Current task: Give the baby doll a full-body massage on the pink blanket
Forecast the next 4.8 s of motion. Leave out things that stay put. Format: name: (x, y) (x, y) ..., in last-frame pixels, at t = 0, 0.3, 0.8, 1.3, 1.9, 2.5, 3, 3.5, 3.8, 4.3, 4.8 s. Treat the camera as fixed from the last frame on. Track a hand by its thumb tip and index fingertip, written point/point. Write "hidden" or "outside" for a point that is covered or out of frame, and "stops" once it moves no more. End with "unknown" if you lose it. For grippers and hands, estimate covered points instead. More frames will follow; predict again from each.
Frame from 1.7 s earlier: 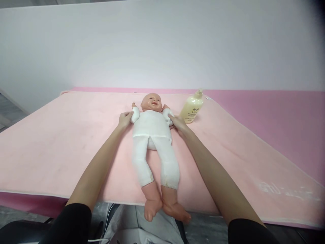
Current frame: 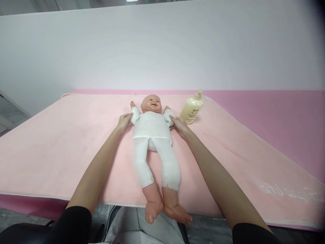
left hand: (134, 113)/(135, 116) (135, 118)/(135, 111) (132, 125)/(128, 123) (125, 117)/(127, 114) (127, 116)/(129, 110) (190, 138)/(197, 134) (200, 106)/(203, 111) (205, 84)/(206, 95) (209, 82)/(207, 95) (202, 89)/(198, 100) (160, 135)/(165, 130)
right hand: (167, 115)/(168, 119) (168, 119)/(168, 120) (171, 127)/(172, 126) unknown

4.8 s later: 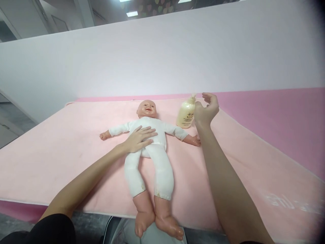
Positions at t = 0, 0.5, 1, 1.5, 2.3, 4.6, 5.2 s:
left hand: (152, 141)/(158, 135) (148, 138)/(151, 138) (128, 129)/(130, 125) (132, 143)/(134, 146) outside/(163, 232) (127, 152)/(130, 155) (152, 209)/(148, 204)
right hand: (198, 100)/(201, 92) (143, 127)/(139, 128) (139, 136)/(137, 138) (145, 132)/(153, 139) (169, 131)/(168, 131) unknown

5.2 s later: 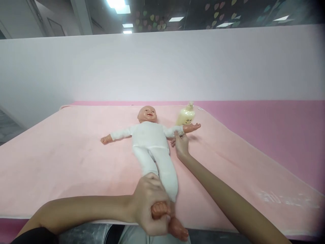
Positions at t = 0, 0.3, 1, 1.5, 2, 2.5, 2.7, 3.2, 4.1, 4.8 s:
left hand: (169, 213)/(163, 209) (152, 170)/(150, 172) (165, 213)/(162, 208) (144, 151)/(144, 157) (145, 162)/(144, 171) (155, 180)/(150, 186) (139, 140)/(139, 147) (163, 202)/(156, 201) (165, 217)/(160, 211) (141, 140)/(141, 149)
right hand: (175, 130)/(175, 134) (175, 131)/(185, 126) (170, 131)/(171, 129) (164, 135)/(164, 127) (167, 133)/(166, 129) (178, 129)/(177, 133) (168, 133)/(169, 130) (177, 130)/(176, 133) (175, 130)/(174, 133) (167, 134)/(167, 129)

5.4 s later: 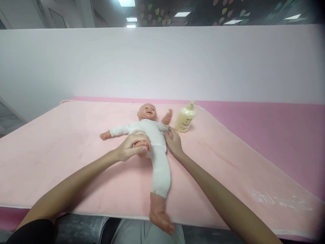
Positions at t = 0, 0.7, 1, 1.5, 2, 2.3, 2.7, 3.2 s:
left hand: (149, 148)/(148, 152) (157, 177)/(147, 182) (133, 124)/(135, 140) (162, 175)/(145, 184) (125, 116)/(128, 142) (154, 174)/(135, 186) (132, 122)/(134, 140) (146, 142)/(143, 157)
right hand: (166, 131)/(166, 129) (172, 129)/(175, 130) (167, 134)/(164, 127) (175, 129)/(178, 131) (170, 132)/(170, 129) (174, 130)/(176, 131) (167, 134)/(167, 130) (169, 134)/(169, 131)

